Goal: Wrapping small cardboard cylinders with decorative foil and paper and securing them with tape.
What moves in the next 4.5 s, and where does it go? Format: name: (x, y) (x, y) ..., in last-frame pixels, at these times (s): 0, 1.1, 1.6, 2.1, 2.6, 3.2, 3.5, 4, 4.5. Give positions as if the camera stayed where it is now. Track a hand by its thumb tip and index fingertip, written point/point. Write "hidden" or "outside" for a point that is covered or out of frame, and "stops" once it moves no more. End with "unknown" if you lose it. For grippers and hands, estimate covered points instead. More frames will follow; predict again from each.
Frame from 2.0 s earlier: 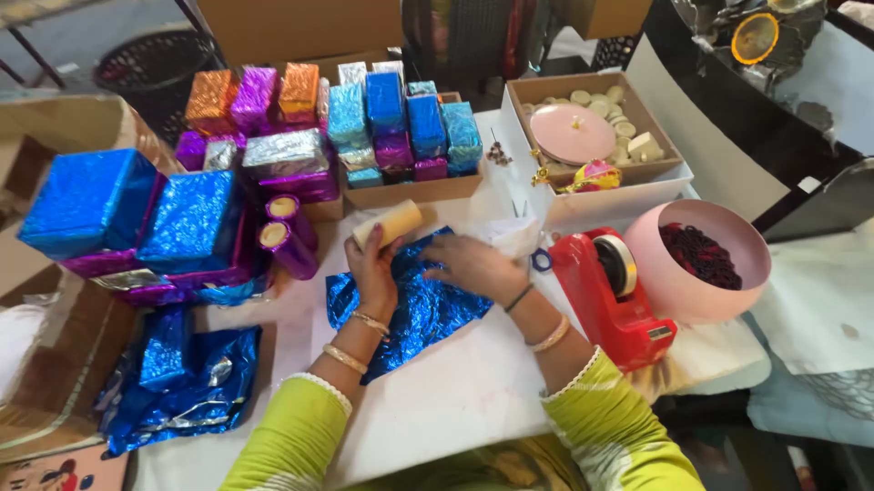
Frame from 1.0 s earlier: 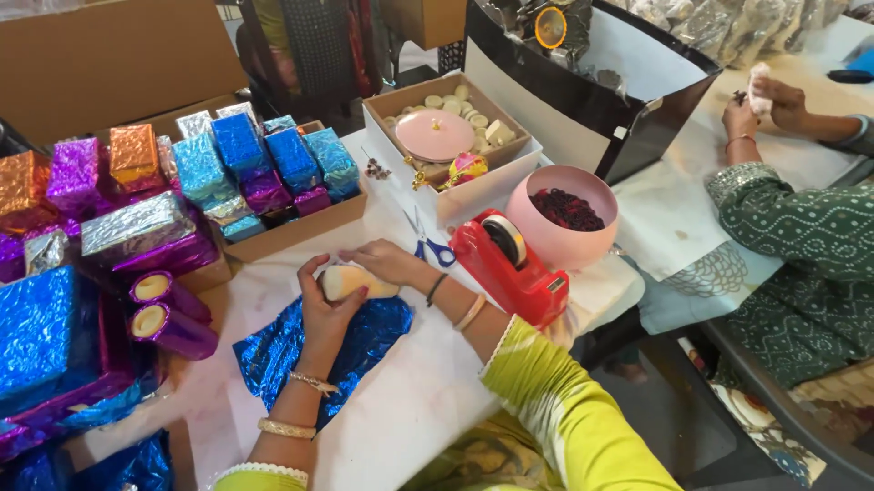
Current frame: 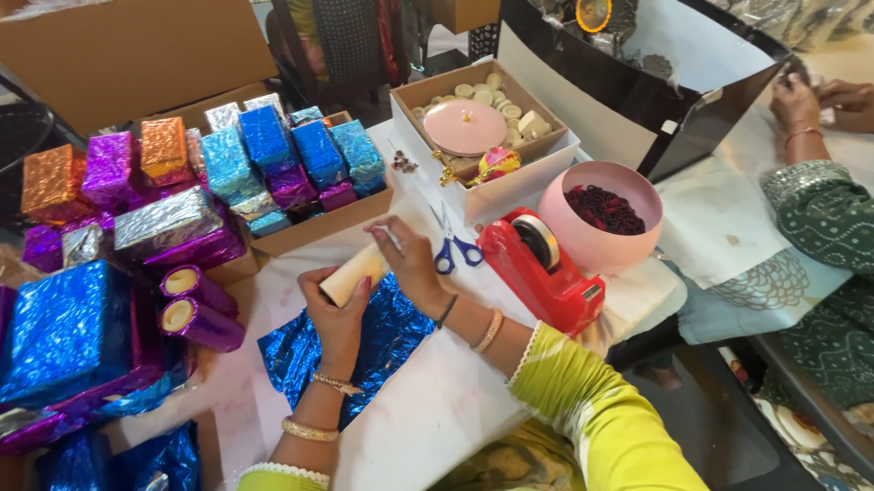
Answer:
cream cardboard cylinder: (355, 274) hidden (331, 282) (347, 293) (332, 289) (332, 279) (361, 284) (374, 304) (359, 290)
white wiping cloth: (389, 236) (335, 248) (336, 245) (337, 241) (350, 277) (365, 320) (353, 245) (387, 249) (401, 256)
left hand: (367, 278)/(331, 270) (347, 284)/(365, 265) (330, 283)/(326, 275) (336, 277)/(327, 269) (334, 277)/(294, 268) (321, 276)/(322, 259) (359, 279)/(348, 254) (360, 290)/(386, 278) (351, 280)/(357, 257)
right hand: (374, 231)/(367, 228) (335, 300)/(317, 267) (352, 283)/(344, 269) (354, 255)/(345, 250) (351, 267)/(343, 293) (346, 265)/(349, 266) (363, 244)/(359, 235) (379, 231)/(389, 258) (371, 255)/(363, 231)

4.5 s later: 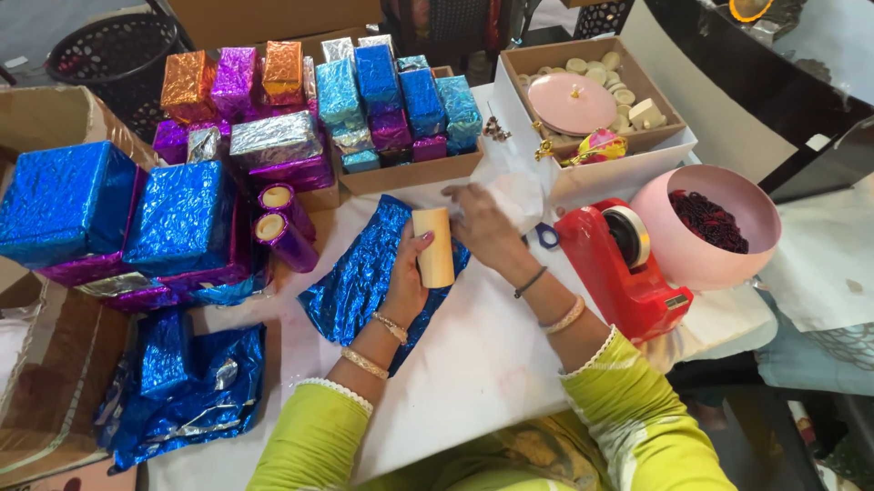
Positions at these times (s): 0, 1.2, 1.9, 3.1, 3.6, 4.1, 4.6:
cream cardboard cylinder: (434, 247) (432, 248) (431, 243) (435, 248) (416, 258) (413, 253) (413, 263)
blue and silver foil sheet: (376, 282) (392, 281) (397, 278) (382, 281) (358, 281) (354, 244) (346, 252)
left hand: (430, 236)/(439, 215) (433, 233)/(410, 226) (374, 254)/(372, 230) (426, 258)/(431, 240) (530, 445)/(548, 435) (489, 419)/(515, 407) (470, 389)/(479, 373)
right hand: (451, 217)/(449, 191) (446, 261)/(441, 199) (453, 267)/(434, 219) (454, 262)/(429, 229) (450, 269)/(427, 239) (450, 261)/(427, 240) (450, 274)/(423, 242)

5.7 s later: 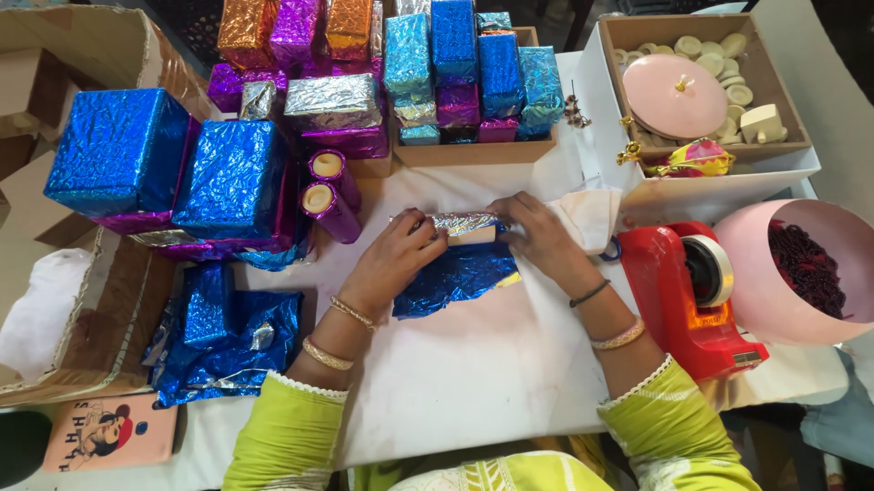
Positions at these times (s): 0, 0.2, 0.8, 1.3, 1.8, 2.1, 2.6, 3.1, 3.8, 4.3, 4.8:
cream cardboard cylinder: (464, 235) (465, 234) (464, 235) (464, 237) (464, 234) (461, 237) (456, 235) (449, 236) (444, 232) (440, 232) hidden
left hand: (426, 255)/(442, 236) (422, 254)/(442, 235) (424, 249)/(451, 224) (429, 251)/(448, 229) (425, 252)/(454, 227) (425, 252)/(451, 230) (429, 252)/(445, 230) (412, 259)/(429, 232) (405, 258)/(424, 231) (406, 257)/(422, 236) (412, 262)/(410, 255)
right hand: (502, 240)/(493, 211) (501, 229)/(497, 203) (495, 222)/(492, 210) (497, 230)/(488, 201) (490, 223)/(492, 210) (496, 218)/(493, 209) (473, 244)/(466, 223) (479, 244)/(470, 230) (472, 225)/(462, 201) (463, 206)/(461, 193) (454, 229)/(446, 201)

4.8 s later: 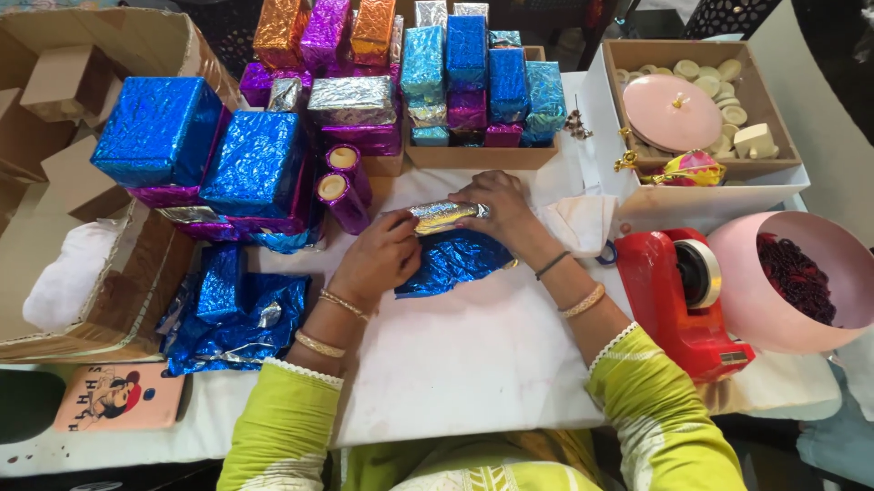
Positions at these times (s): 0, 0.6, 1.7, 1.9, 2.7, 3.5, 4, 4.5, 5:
left hand: (418, 253)/(417, 246) (429, 241)/(432, 206) (425, 251)/(438, 217) (423, 253)/(437, 217) (411, 251)/(440, 226) (409, 257)/(441, 226) (429, 251)/(438, 222) (427, 254)/(445, 226) (419, 257)/(445, 234)
right hand: (460, 227)/(453, 200) (461, 235)/(457, 207) (476, 242)/(464, 218) (478, 243)/(465, 219) (490, 238)/(468, 227) (468, 252)/(458, 217) (469, 248)/(454, 211) (476, 248)/(457, 209) (485, 253)/(459, 216)

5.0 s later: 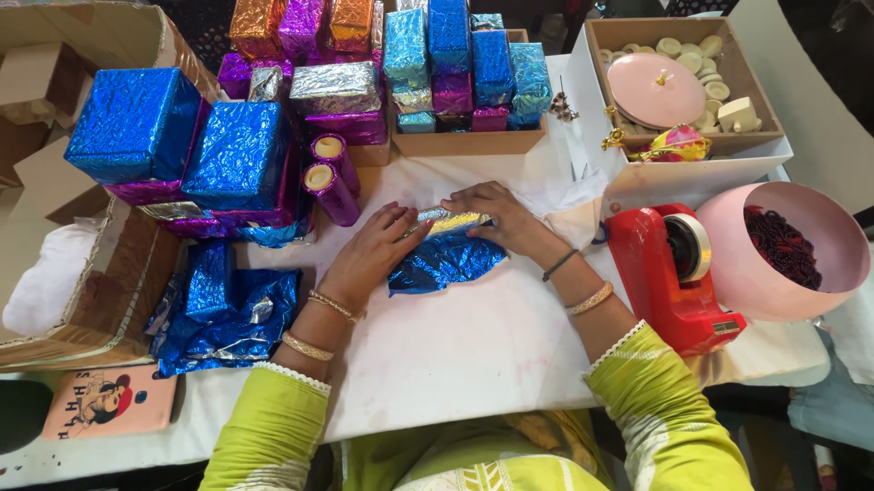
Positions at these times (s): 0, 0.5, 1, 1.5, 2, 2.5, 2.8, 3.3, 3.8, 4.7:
left hand: (404, 246)/(429, 221) (398, 251)/(429, 228) (406, 269)/(430, 238) (411, 278)/(431, 248) (419, 290)/(434, 258) (420, 292)/(437, 271) (425, 278)/(426, 270) (425, 264)/(422, 253) (428, 267)/(416, 245) (432, 254)/(441, 240)
right hand: (471, 239)/(443, 203) (475, 238)/(444, 207) (467, 240)/(451, 216) (469, 245)/(453, 230) (460, 239)/(444, 215) (462, 255)/(454, 234) (454, 270)/(452, 240) (453, 258)/(448, 231) (457, 252)/(449, 231) (458, 257)/(464, 245)

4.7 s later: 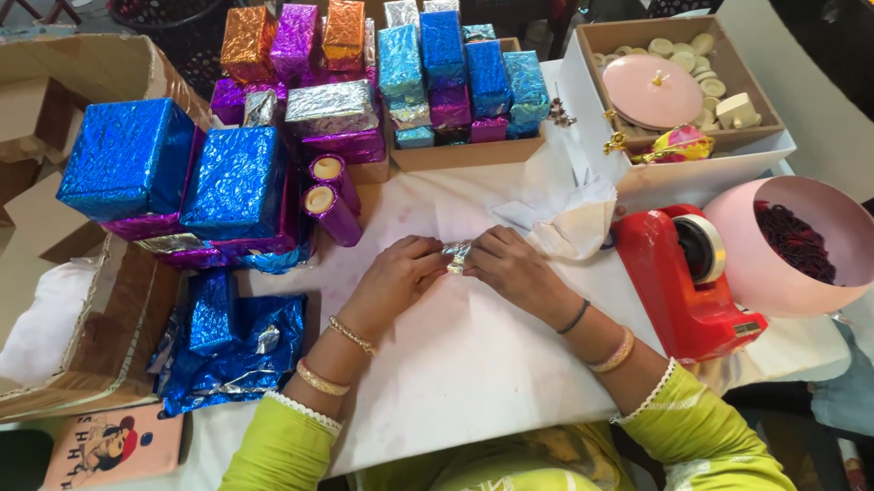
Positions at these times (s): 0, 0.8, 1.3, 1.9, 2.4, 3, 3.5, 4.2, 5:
left hand: (442, 273)/(450, 258) (443, 268)/(442, 251) (439, 266)/(442, 240) (440, 262)/(446, 239) (439, 262)/(446, 234) (440, 264)/(439, 245) (433, 247)/(426, 240) (429, 267)/(453, 247) (428, 269)/(453, 249)
right hand: (467, 274)/(473, 262) (465, 289)/(468, 276) (473, 289)/(472, 285) (468, 277)/(469, 270) (468, 254)/(463, 241) (464, 245)/(467, 237) (460, 239)/(454, 233) (475, 221)/(475, 214) (480, 221)/(484, 209)

